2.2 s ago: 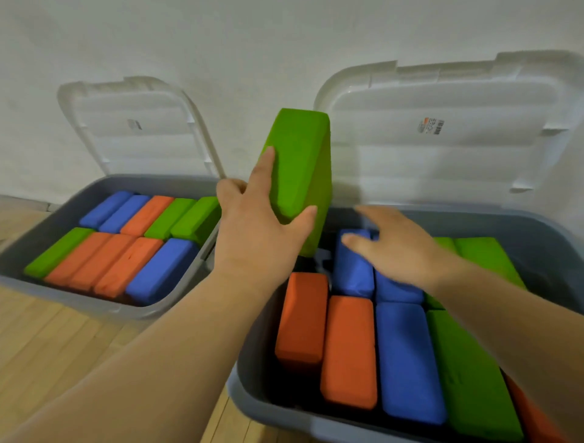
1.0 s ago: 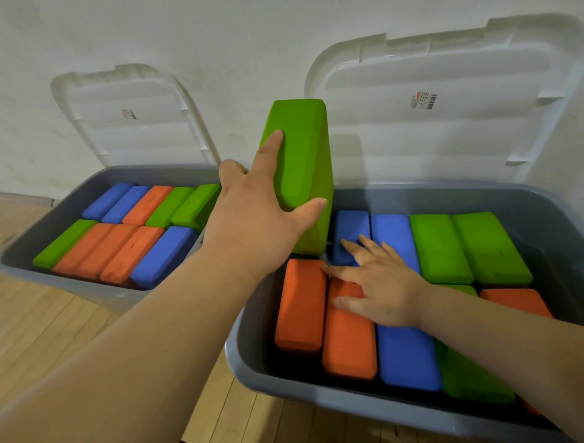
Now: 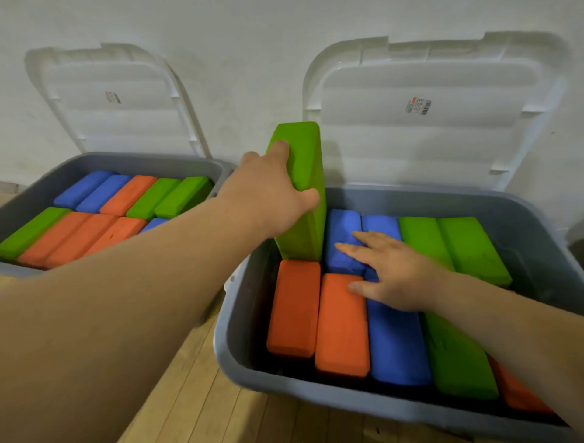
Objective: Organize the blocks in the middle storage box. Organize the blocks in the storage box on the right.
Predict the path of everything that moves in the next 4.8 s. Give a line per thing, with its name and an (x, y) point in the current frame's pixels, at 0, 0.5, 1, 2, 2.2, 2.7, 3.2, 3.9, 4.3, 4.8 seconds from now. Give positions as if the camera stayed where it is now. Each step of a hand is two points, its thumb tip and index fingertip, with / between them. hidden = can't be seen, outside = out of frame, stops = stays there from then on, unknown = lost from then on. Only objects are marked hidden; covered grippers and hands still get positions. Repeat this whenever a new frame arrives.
green foam block: (301, 183) (308, 202) (312, 208) (307, 232) (311, 229) (316, 228) (316, 228) hidden hidden hidden
left hand: (316, 189)/(283, 147) (328, 221)/(302, 163) (329, 212)/(312, 169) (325, 248)/(315, 222) (341, 250)/(320, 221) (362, 260)/(347, 225) outside outside outside outside
right hand: (348, 286)/(337, 241) (362, 257)/(366, 217) (361, 246)/(368, 213) (362, 255)/(368, 223) (368, 247)/(373, 219) (384, 244)/(395, 218) outside outside outside unknown

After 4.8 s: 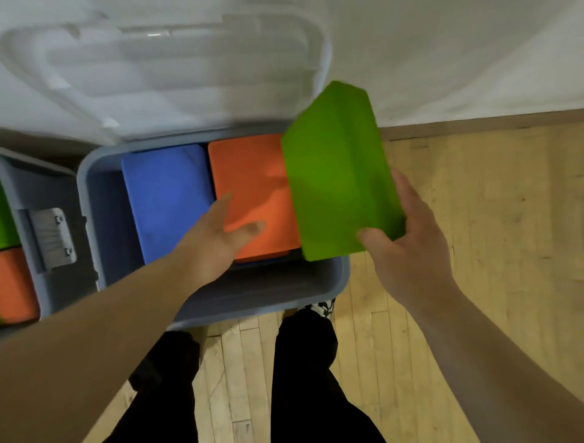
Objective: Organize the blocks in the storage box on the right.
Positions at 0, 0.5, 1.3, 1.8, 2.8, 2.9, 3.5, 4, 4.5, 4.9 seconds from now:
green foam block: (339, 174) (190, 196) (138, 198) (167, 183) (197, 180) stops
green foam block: hidden hidden (287, 191) (287, 191) (296, 200) stops
left hand: (263, 220)/(231, 190) (172, 223)/(117, 173) (182, 229)/(108, 162) (209, 225)/(139, 143) (235, 227)/(192, 146) stops
right hand: (364, 231)/(392, 163) (264, 196)/(303, 171) (236, 217)/(265, 180) (240, 217)/(265, 182) (304, 239)/(317, 239) (299, 236)/(316, 237) (301, 231)/(301, 235) (314, 229)/(302, 233) (305, 227)/(302, 225) (313, 226)/(298, 229)

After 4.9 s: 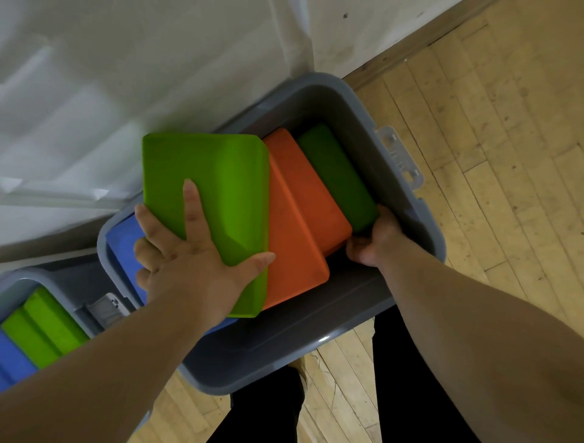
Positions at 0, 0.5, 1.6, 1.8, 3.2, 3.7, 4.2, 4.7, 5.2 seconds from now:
green foam block: (338, 177) (343, 179) (341, 171) (345, 176) (335, 167) (364, 217) (355, 224) (357, 235) (369, 239)
left hand: (274, 253)/(180, 179) (277, 254)/(184, 180) (275, 248)/(182, 178) (275, 247)/(180, 177) (276, 249)/(182, 177) (274, 244)/(181, 178) (272, 243)/(183, 180) (268, 236)/(184, 177) (265, 232)/(184, 174)
right hand: (370, 201)/(353, 212) (375, 206)/(364, 210) (376, 195)/(371, 194) (386, 174)/(373, 199) (339, 162)/(324, 68) (347, 215)/(338, 150) (334, 231)/(343, 172) (334, 226)/(341, 175) (307, 189)/(311, 141)

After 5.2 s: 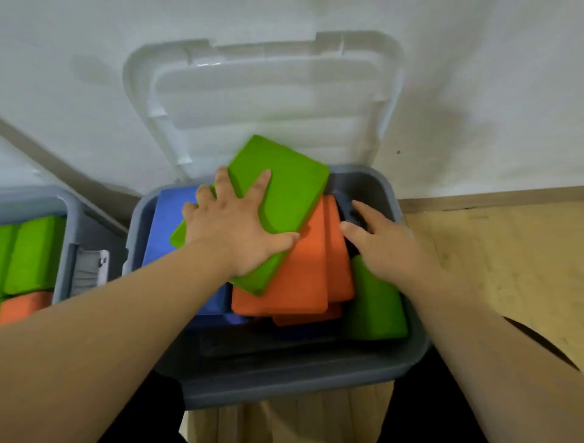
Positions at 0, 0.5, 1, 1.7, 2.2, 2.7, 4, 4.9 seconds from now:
green foam block: (260, 210) (336, 245) (405, 194) (363, 197) (365, 204) (353, 205) (352, 211) (341, 219)
left hand: (298, 234)/(266, 165) (337, 299)/(345, 188) (298, 282)/(272, 223) (299, 281)/(273, 221) (298, 284)/(273, 222) (300, 279)/(276, 217) (302, 279)/(277, 205) (282, 255)/(272, 209)
right hand: (342, 225)/(355, 200) (388, 189)/(376, 172) (400, 176)/(441, 115) (364, 201)/(393, 142) (369, 182)/(392, 136) (351, 178)/(364, 147) (342, 205)/(350, 181) (340, 192)/(354, 175)

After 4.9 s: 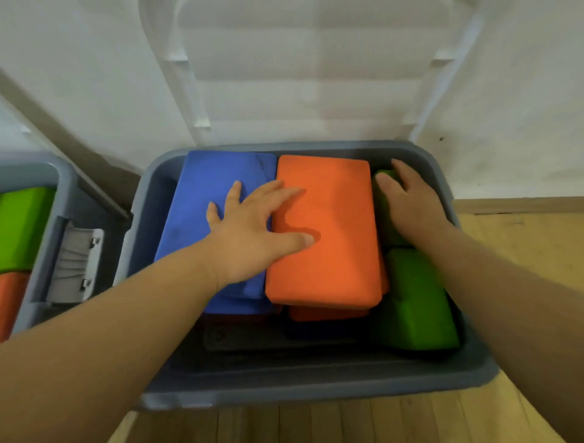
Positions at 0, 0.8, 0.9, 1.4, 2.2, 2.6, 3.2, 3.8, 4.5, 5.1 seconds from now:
orange foam block: (324, 230) (304, 235) (301, 235) (305, 233) (169, 201) (154, 202) (173, 205) (162, 206) (157, 286) (157, 286)
orange foam block: (383, 276) hidden hidden hidden (325, 244) (308, 249) (320, 224) (285, 149) (188, 87) (95, 146)
left hand: (317, 240)/(303, 187) (226, 247)/(204, 191) (235, 252)/(231, 200) (255, 261)/(238, 196) (236, 248)/(214, 170) (216, 244)/(202, 161) (246, 238)/(222, 161) (243, 247)/(204, 153) (205, 197)/(155, 46) (178, 187)/(149, 122)
right hand: (379, 176)/(393, 160) (291, 226)/(345, 183) (286, 228)/(340, 184) (307, 209)/(366, 168) (324, 224)/(363, 216) (316, 213)/(355, 186) (326, 215)/(373, 152) (324, 172)/(405, 63) (339, 100)/(394, 18) (259, 160)/(284, 110)

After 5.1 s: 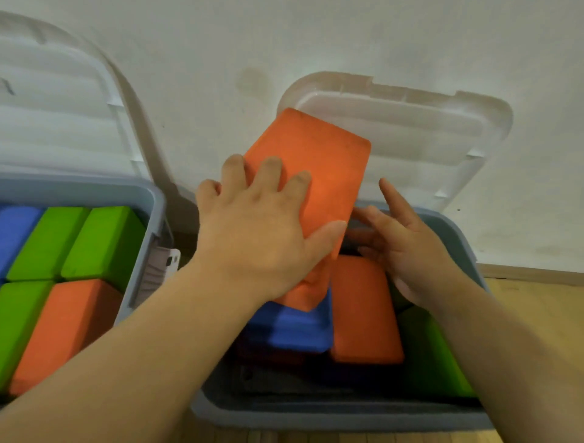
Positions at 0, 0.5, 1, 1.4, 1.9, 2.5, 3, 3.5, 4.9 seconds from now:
orange foam block: (301, 187) (295, 186) (299, 190) (286, 196) (311, 234) stops
orange foam block: (364, 309) (363, 310) (371, 314) (449, 208) (524, 124) (371, 107) (327, 113) (332, 127) (331, 134)
blue foam block: (358, 375) (358, 375) (358, 375) (358, 375) (358, 375) (358, 375) (358, 375) (356, 334) (415, 356)
left hand: (340, 220)/(298, 173) (328, 219)/(296, 165) (337, 218)/(298, 172) (342, 222)/(332, 176) (463, 220)/(382, 88) (313, 127)/(278, 63) (357, 222)/(330, 140) (349, 226)/(330, 142) (348, 222)/(332, 139)
right hand: (364, 208)/(381, 176) (357, 309)/(389, 283) (366, 309)/(403, 263) (455, 229)/(534, 166) (548, 185)/outside (388, 184)/(419, 121) (359, 260)/(365, 233) (339, 303)/(345, 264) (372, 318)/(379, 265)

